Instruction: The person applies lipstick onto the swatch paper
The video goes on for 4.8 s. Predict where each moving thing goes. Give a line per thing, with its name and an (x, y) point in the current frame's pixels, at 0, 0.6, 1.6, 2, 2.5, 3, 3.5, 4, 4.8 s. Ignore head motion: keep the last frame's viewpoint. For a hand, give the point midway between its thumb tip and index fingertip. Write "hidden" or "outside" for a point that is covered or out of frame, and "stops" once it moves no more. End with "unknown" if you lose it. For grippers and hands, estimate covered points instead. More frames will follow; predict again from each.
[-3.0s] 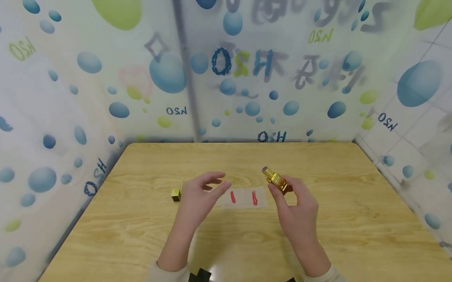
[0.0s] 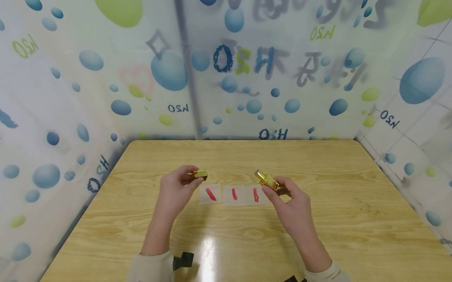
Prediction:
gold lipstick tube: (268, 181) (266, 182) (258, 187) stops
gold lipstick cap: (201, 175) (213, 177) (228, 183) (231, 184) (233, 186) (237, 188) stops
left hand: (197, 176) (211, 179) (225, 185) (227, 186) (231, 188) (233, 190) stops
right hand: (263, 184) (260, 186) (252, 190) (250, 191) stops

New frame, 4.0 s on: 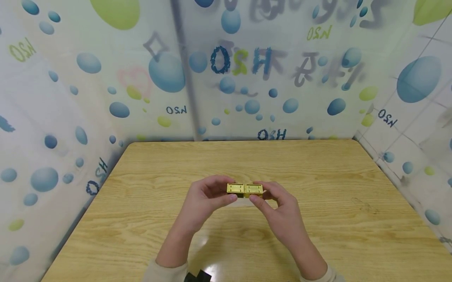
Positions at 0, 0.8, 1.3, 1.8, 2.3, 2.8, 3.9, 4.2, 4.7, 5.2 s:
gold lipstick cap: (235, 190) (238, 190) (238, 192) (238, 192) (238, 192) (238, 192) (238, 191) (240, 188) (243, 184) (240, 182)

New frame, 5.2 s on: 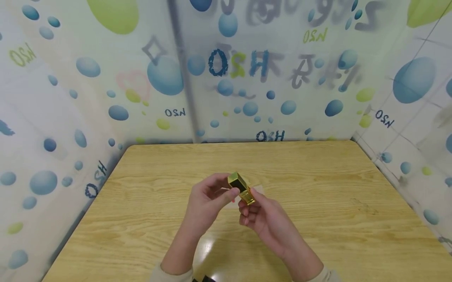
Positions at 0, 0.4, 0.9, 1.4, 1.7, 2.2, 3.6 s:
gold lipstick tube: (248, 197) (246, 196) (229, 187) (225, 190) (225, 190) (230, 190) (263, 189)
gold lipstick cap: (237, 183) (235, 182) (217, 175) (214, 178) (215, 178) (221, 178) (253, 183)
left hand: (234, 186) (230, 184) (213, 178) (211, 180) (211, 181) (216, 181) (226, 182)
right hand: (241, 194) (239, 194) (249, 191) (258, 187) (263, 184) (263, 182) (253, 190)

